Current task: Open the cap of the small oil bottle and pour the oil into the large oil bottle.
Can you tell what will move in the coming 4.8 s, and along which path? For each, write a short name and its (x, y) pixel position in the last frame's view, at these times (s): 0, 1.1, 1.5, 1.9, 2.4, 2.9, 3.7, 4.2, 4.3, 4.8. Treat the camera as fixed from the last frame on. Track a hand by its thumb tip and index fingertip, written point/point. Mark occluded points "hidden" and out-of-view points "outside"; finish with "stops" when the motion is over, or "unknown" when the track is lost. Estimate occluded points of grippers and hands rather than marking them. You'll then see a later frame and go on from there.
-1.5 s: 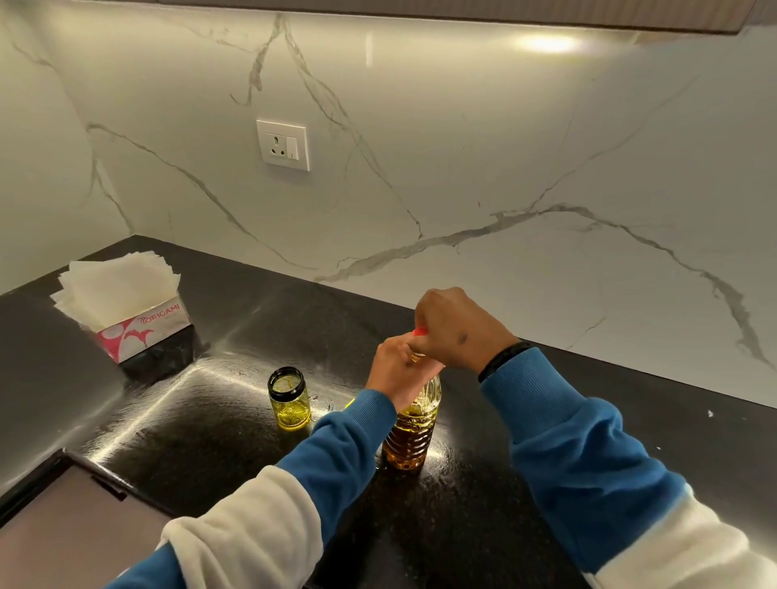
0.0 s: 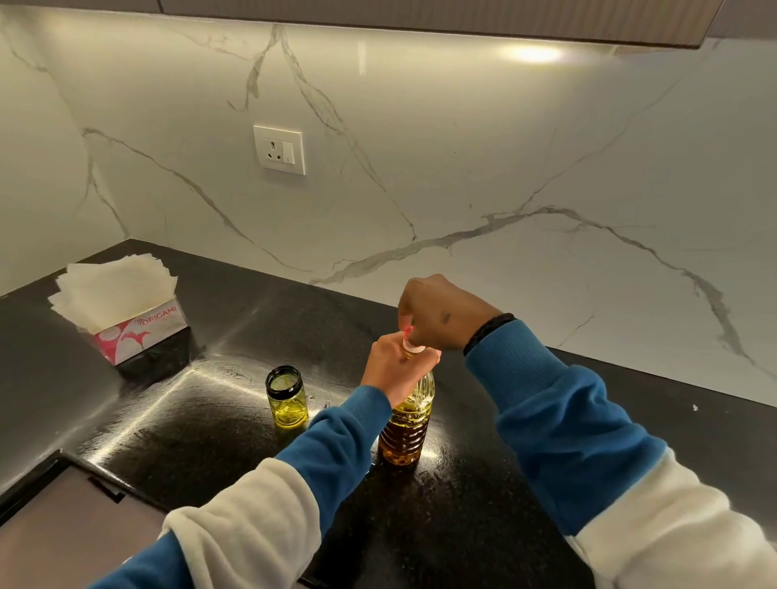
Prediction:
red bottle cap: (412, 330) (409, 328) (410, 327) (412, 325) (414, 323) (458, 351) (461, 491) stops
left hand: (436, 353)/(433, 362) (437, 355)/(427, 357) (441, 353)/(436, 360) (435, 354)/(424, 365) (439, 352)/(425, 365) (433, 354)/(433, 361) (435, 351)/(431, 359) (436, 357)/(432, 360) (440, 368)/(435, 360) (428, 407)/(397, 367)
right hand: (408, 326)/(404, 324) (404, 332)/(395, 328) (404, 326)/(412, 326) (398, 322)/(424, 325) (410, 325)/(412, 321) (445, 358)/(465, 357) (450, 498)/(464, 499) (414, 432)/(439, 400) (397, 424)/(428, 377) (376, 418)/(405, 386)

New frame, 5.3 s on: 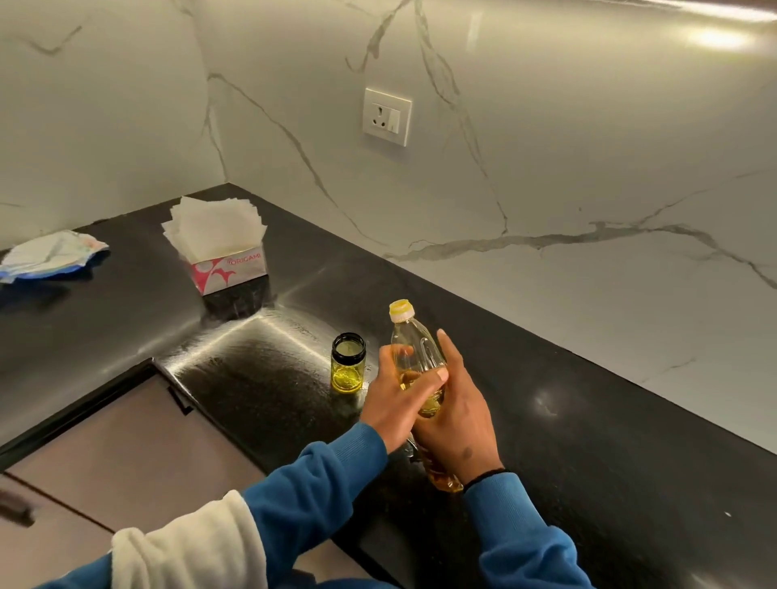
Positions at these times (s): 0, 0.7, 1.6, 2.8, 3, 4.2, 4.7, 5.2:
large plastic oil bottle: (426, 396) (376, 418) (374, 428) stops
left hand: (444, 375)/(417, 348) (374, 365)/(363, 359) stops
right hand: (395, 405)/(441, 331) (348, 410)/(372, 340) (348, 414)/(369, 343) stops

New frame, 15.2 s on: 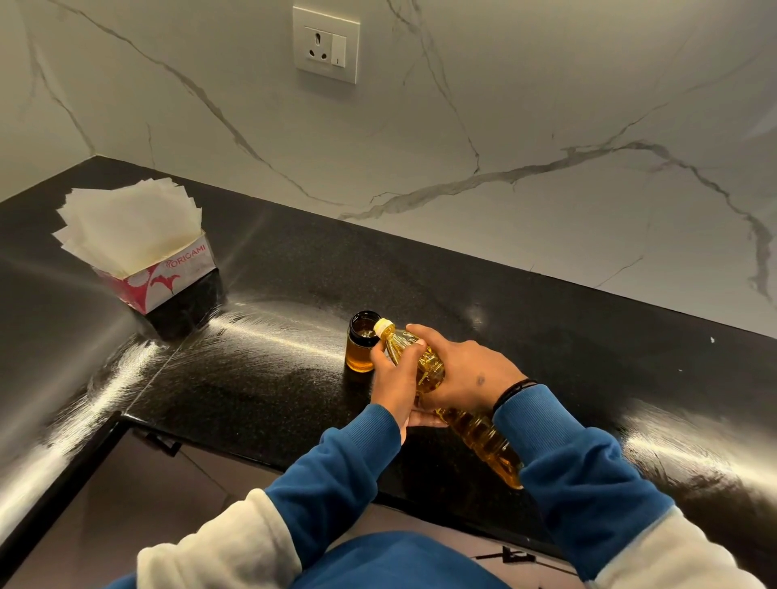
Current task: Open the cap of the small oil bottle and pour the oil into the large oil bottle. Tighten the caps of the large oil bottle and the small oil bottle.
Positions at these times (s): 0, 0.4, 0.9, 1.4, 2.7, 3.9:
large plastic oil bottle: (449, 402) (446, 398) (441, 382) (507, 348) (544, 365) (503, 363)
left hand: (423, 341)/(392, 332) (428, 335)/(415, 346) (441, 326)/(420, 327) (543, 323)/(514, 294) (590, 372)/(567, 309) (536, 432)/(547, 426)
right hand: (416, 399)/(407, 322) (412, 399)/(406, 314) (410, 383)/(422, 294) (478, 352)/(527, 274) (521, 370)/(575, 322) (545, 429)/(539, 401)

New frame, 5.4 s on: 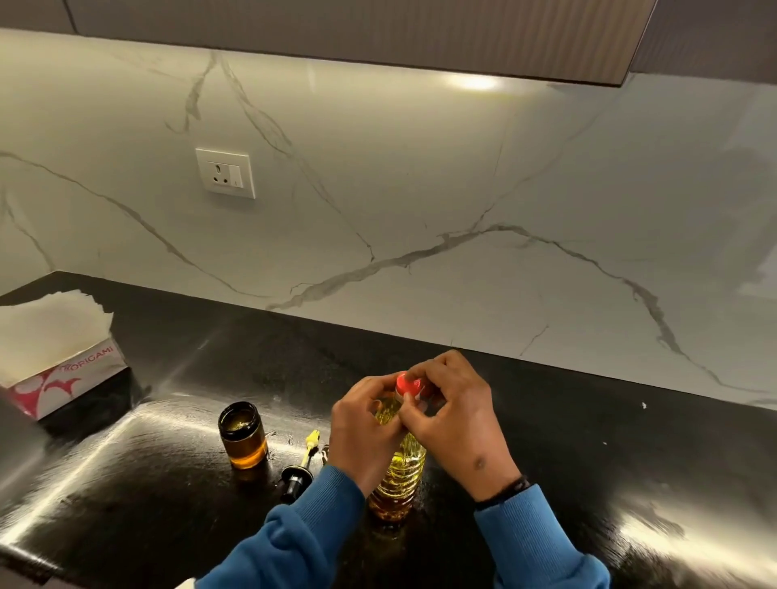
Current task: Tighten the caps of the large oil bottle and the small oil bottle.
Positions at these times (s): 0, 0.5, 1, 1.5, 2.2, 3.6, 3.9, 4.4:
left hand: (416, 405)/(409, 376) (411, 404)/(409, 381) (417, 408)/(416, 400) (413, 404)/(412, 403) (413, 408)/(412, 385) (402, 403)/(406, 375) (401, 402)/(405, 375) (411, 406)/(410, 376)
right hand: (399, 396)/(402, 380) (395, 384)/(396, 365) (376, 382)/(402, 370) (382, 362)/(418, 390) (393, 391)/(397, 379) (400, 391)/(408, 366) (390, 389)/(409, 365) (408, 398)/(406, 376)

